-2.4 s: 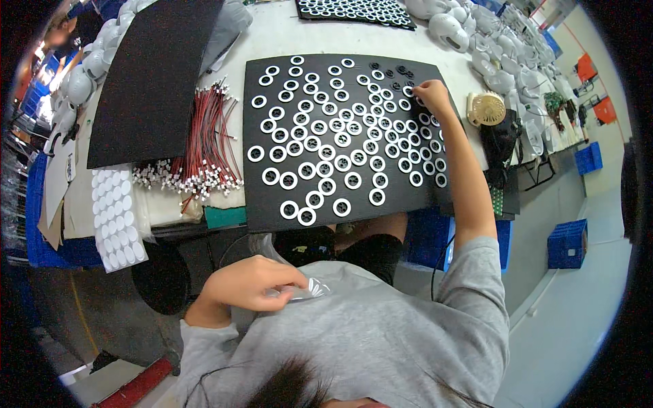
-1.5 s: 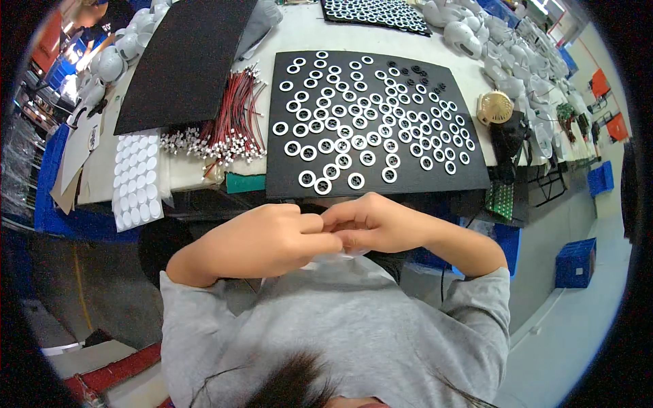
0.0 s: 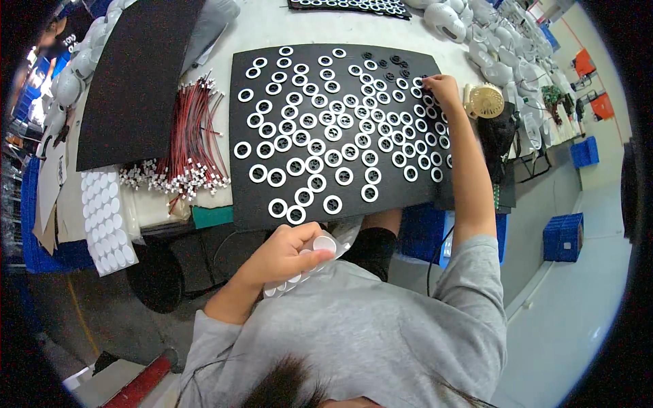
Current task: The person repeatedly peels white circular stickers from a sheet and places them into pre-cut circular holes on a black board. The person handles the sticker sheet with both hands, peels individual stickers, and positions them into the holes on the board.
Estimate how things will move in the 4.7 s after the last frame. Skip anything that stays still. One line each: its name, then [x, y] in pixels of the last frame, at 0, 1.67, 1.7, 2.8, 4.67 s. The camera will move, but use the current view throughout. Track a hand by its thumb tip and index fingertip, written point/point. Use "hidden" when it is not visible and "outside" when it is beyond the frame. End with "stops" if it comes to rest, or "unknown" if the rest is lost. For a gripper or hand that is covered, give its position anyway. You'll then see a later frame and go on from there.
translucent sheet of white round stickers: [318, 253] [296, 259] [296, 256] [294, 262] [322, 276]
white ring sticker: [324, 245] [433, 84] [434, 83] [427, 80] [427, 79]
left hand: [331, 254]/[323, 252] [308, 249]/[309, 251] [306, 248]/[306, 250] [310, 253]/[314, 255] [340, 259]/[342, 237]
right hand: [425, 81]/[425, 84] [435, 85]/[434, 88] [440, 83]/[438, 86] [435, 79]/[435, 86] outside

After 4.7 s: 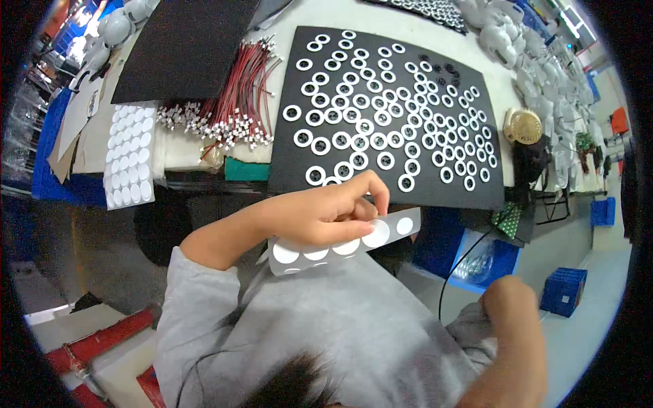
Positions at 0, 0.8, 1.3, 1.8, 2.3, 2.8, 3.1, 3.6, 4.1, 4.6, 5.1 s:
translucent sheet of white round stickers: [347, 246] [350, 256] [347, 219] [354, 224] [353, 238] [350, 212] [339, 237] [359, 214] [355, 221] [360, 229] [350, 236]
white ring sticker: [375, 234] [380, 245] [441, 83] [439, 81] [436, 79] [436, 72] stops
white ring sticker: hidden hidden hidden hidden hidden [354, 201] [394, 149] [432, 95] [454, 82] [455, 87] [452, 75]
white ring sticker: hidden hidden hidden hidden hidden hidden hidden hidden hidden [346, 224] [364, 199]
left hand: [370, 231]/[375, 210] [352, 257]/[368, 229] [342, 227]/[337, 217] [337, 238]/[328, 239] [335, 252]/[327, 248] [339, 220]/[336, 223] [346, 232]/[348, 232] [336, 228]/[342, 228] [334, 230]/[338, 231] [337, 239]/[331, 238] [354, 235]/[357, 229]
right hand: outside [391, 251]/[392, 243] [448, 81]/[447, 84] [443, 77]/[445, 80] [440, 74]/[444, 76] [393, 169]/[406, 153] [359, 233]/[368, 214] [440, 96]/[438, 96] [460, 83]/[462, 87] [461, 84]/[464, 86] [359, 237]/[370, 215]

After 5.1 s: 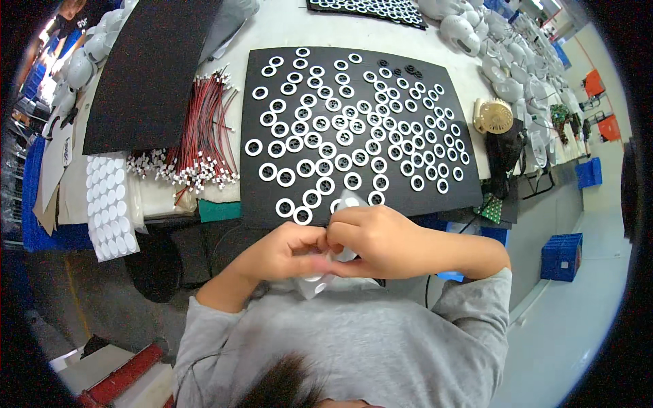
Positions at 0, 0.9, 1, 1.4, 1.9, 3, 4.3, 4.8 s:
translucent sheet of white round stickers: [326, 267] [337, 241] [343, 234] [343, 235] [346, 247] [310, 258] [331, 244] [330, 245]
white ring sticker: [333, 235] [355, 191] [384, 117] [401, 72] [399, 69] [388, 68] hidden hidden
white ring sticker: hidden [305, 254] [301, 255] [301, 255] [307, 262] hidden [386, 63] [387, 63]
left hand: [330, 266]/[333, 258] [312, 261]/[321, 254] [308, 261]/[317, 255] [307, 262]/[317, 257] [312, 269]/[322, 263] [307, 288]/[325, 268] [301, 274]/[317, 257] [300, 275]/[320, 254]
right hand: [335, 267]/[343, 245] [374, 174]/[373, 170] [393, 111]/[392, 110] [405, 72]/[408, 76] [405, 69]/[411, 79] [335, 266]/[334, 252] [393, 58]/[396, 63] [394, 60]/[398, 64]

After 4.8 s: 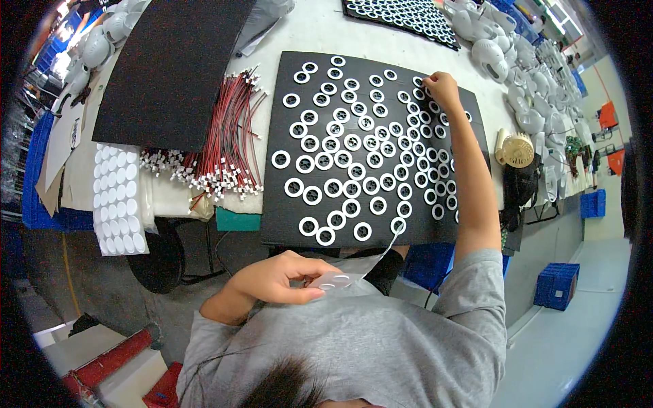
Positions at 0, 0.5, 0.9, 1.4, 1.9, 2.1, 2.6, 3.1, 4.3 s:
translucent sheet of white round stickers: [352, 270] [359, 281] [357, 293] [564, 261] [464, 267] [459, 262] hidden hidden hidden
left hand: [319, 297]/[341, 277] [322, 308]/[345, 289] [312, 282]/[329, 264] [98, 219]/[95, 220] [109, 218]/[100, 226] [144, 207]/[111, 194] [150, 217]/[122, 193] [107, 265]/[108, 256] [112, 241]/[108, 225]
right hand: [427, 80]/[429, 83] [417, 81]/[420, 76] [417, 300]/[378, 268] [532, 298]/[537, 288] [471, 288]/[471, 283] [471, 268]/[472, 266] [496, 251]/[493, 229] [136, 255]/[110, 237] [113, 241]/[106, 219]

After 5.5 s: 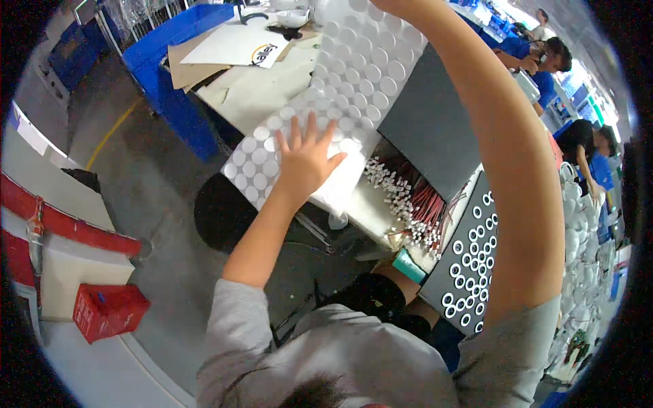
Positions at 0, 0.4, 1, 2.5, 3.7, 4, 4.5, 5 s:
translucent sheet of white round stickers: [362, 66] [386, 133] [419, 307] [450, 353] [450, 344] stops
white ring sticker: hidden hidden hidden [531, 272] [528, 253] [527, 253] [528, 254] [548, 267]
left hand: [341, 153]/[330, 120] [337, 141]/[325, 115] [395, 244]/[426, 217] [445, 344]/[454, 339] [441, 336]/[450, 331] stops

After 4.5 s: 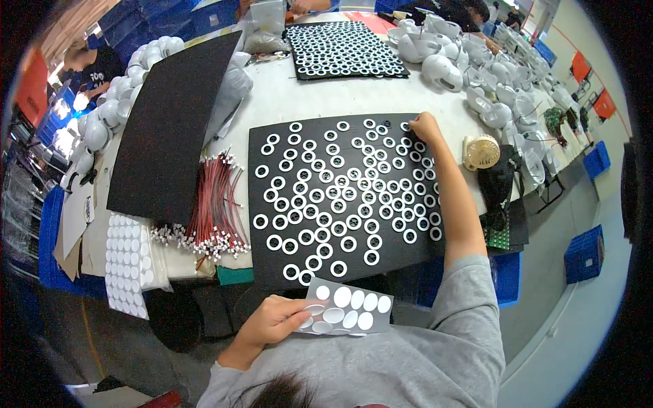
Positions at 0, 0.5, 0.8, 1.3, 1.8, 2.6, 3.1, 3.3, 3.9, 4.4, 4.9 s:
translucent sheet of white round stickers: [346, 308] [341, 305] [345, 319] [342, 319] [300, 316] [298, 313] [299, 313] [300, 312] [113, 263] [120, 255] [124, 257]
white ring sticker: [342, 297] [336, 294] [333, 298] [325, 305] [389, 119] stops
left hand: [308, 316]/[320, 302] [304, 317]/[312, 303] [305, 325]/[315, 310] [300, 334]/[308, 317] [244, 324]/[257, 310] [246, 316]/[262, 304] [247, 316]/[260, 303] [247, 317]/[259, 303] [68, 257]/[69, 239] [87, 224]/[86, 225] [74, 249]/[72, 240]
right hand: [411, 123]/[417, 126] [339, 229]/[344, 217] [324, 318]/[321, 301] [340, 307]/[338, 303] [393, 117]/[396, 120] [396, 117]/[402, 119] [399, 119]/[405, 120] [399, 119]/[404, 117] [395, 125]/[395, 118] [400, 133]/[400, 129] [395, 128]/[393, 123]

